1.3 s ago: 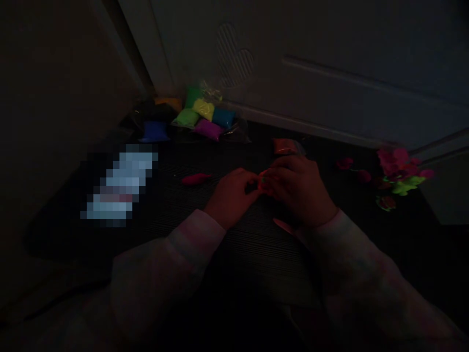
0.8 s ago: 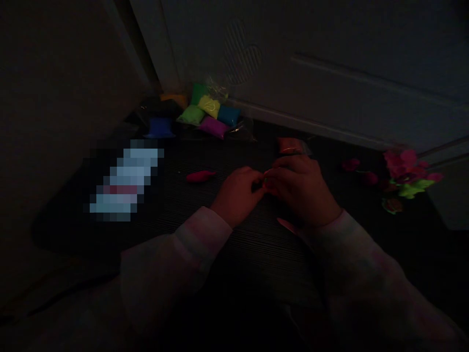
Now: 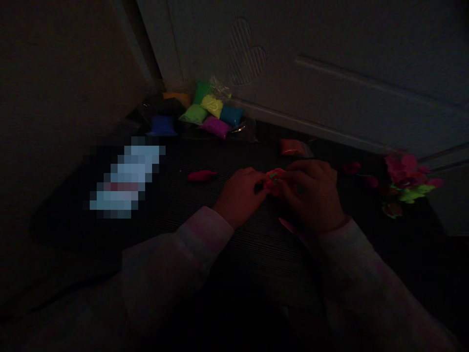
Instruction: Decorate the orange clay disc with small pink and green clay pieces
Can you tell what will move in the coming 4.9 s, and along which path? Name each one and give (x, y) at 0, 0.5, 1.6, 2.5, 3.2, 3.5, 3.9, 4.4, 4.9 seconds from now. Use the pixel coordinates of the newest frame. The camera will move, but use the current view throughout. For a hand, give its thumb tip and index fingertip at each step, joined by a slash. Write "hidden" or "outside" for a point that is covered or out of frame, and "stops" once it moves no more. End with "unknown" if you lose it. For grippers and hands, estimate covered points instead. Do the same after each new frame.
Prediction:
left hand: (268, 190)/(271, 186) (267, 190)/(270, 187) (268, 189)/(271, 185) (270, 189)/(273, 186) (272, 192)/(277, 188) (275, 191)/(278, 189) (279, 189)/(281, 183) (277, 187)/(279, 187) (274, 193)/(274, 189)

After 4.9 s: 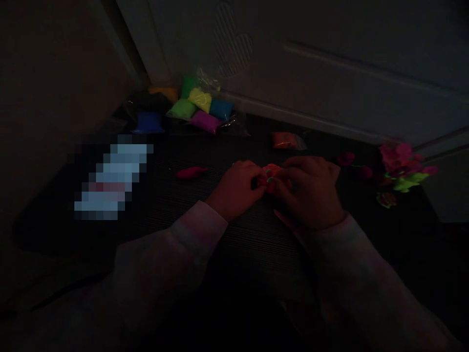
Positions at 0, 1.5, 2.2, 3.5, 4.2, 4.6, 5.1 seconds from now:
right hand: (276, 180)/(275, 179) (272, 181)/(271, 179) (274, 180)/(272, 175) (289, 168)/(287, 170) (275, 180)/(274, 178) stops

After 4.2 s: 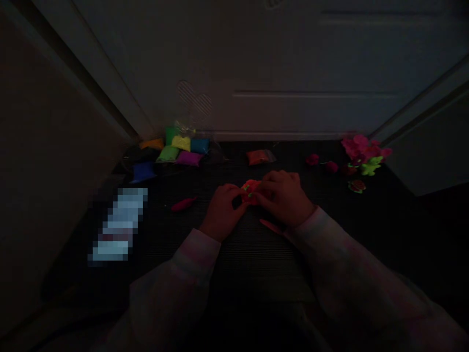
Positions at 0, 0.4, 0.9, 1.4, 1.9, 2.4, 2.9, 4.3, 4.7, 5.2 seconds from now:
elongated pink clay lump: (183, 204) (183, 204) (183, 204) (183, 204) (183, 204) (183, 204) (173, 208) (216, 283) (211, 265) (185, 225)
small pink clay piece: hidden hidden hidden hidden hidden hidden hidden hidden (266, 283) (245, 254)
left hand: (249, 203)/(249, 196) (248, 202)/(249, 197) (246, 202)/(248, 198) (247, 202)/(248, 197) (248, 202)/(249, 196) (214, 195)/(216, 186) (216, 196)/(221, 182) (217, 284)/(224, 283) (224, 275)/(218, 260) (194, 224)/(196, 216)
right hand: (255, 195)/(255, 193) (253, 194)/(252, 193) (252, 194)/(253, 191) (252, 194)/(253, 193) (255, 191)/(256, 192) (391, 217)/(368, 197) (299, 273)/(288, 264) (243, 318)/(233, 316) (267, 302)/(262, 277) (253, 262)/(238, 248)

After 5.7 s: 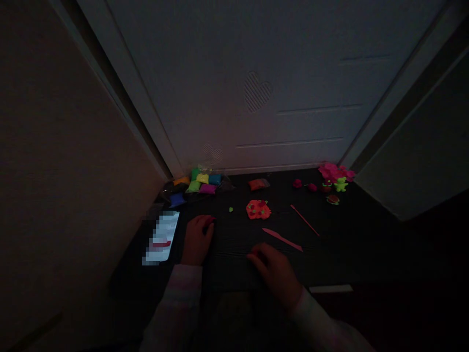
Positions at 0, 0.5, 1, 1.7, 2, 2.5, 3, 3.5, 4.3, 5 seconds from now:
small pink clay piece: (250, 256) hidden hidden (263, 256) (263, 256) hidden hidden hidden hidden hidden
right hand: (250, 256)/(250, 256) (251, 277)/(245, 255) (252, 291)/(247, 259) (281, 247)/(276, 236) (288, 240)/(284, 235) (238, 265)/(236, 236) (237, 276)/(234, 242) (235, 281)/(229, 249) (233, 262)/(231, 236) (224, 286)/(219, 253)

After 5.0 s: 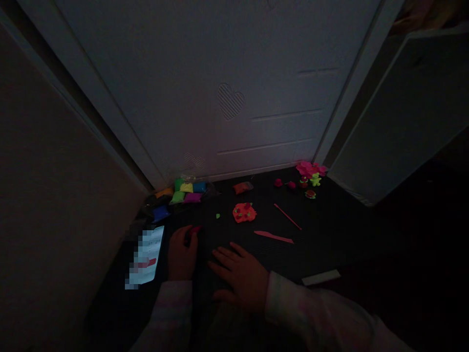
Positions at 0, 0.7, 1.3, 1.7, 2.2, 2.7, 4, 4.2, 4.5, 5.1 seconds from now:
left hand: (195, 233)/(193, 227) (194, 233)/(191, 226) (194, 233)/(192, 227) (194, 233)/(193, 227) (239, 258)/(244, 249) (227, 252)/(231, 248) (226, 252)/(230, 247) (225, 251)/(229, 246) (232, 255)/(234, 243) (245, 256)/(246, 251)
right hand: (215, 297)/(208, 263) (231, 244)/(227, 226) (253, 298)/(241, 265) (249, 286)/(237, 267) (248, 257)/(243, 254) (246, 281)/(239, 256) unknown

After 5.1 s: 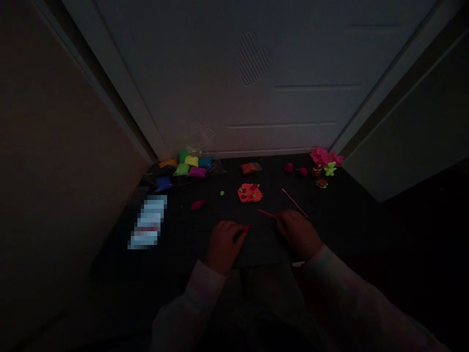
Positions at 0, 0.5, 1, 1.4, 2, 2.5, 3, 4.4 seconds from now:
small pink clay piece: (245, 229) (247, 229) (248, 229) (247, 229) (246, 226) (251, 220) (251, 220) hidden
pink plastic clay knife: (270, 215) (256, 232) (257, 232) (256, 234) (254, 232) (253, 230) (273, 213) (287, 222)
left hand: (245, 234)/(247, 229) (248, 233)/(250, 229) (248, 235)/(248, 224) (242, 236)/(250, 228) (243, 233)/(244, 230) (238, 231)/(238, 230) (224, 223)/(226, 221) (213, 217)/(213, 215)
right hand: (277, 220)/(274, 221) (264, 241)/(252, 231) (264, 241)/(253, 234) (261, 243)/(253, 236) (258, 243)/(250, 234) (262, 239)/(254, 232) (265, 225)/(266, 215) (263, 239)/(253, 231)

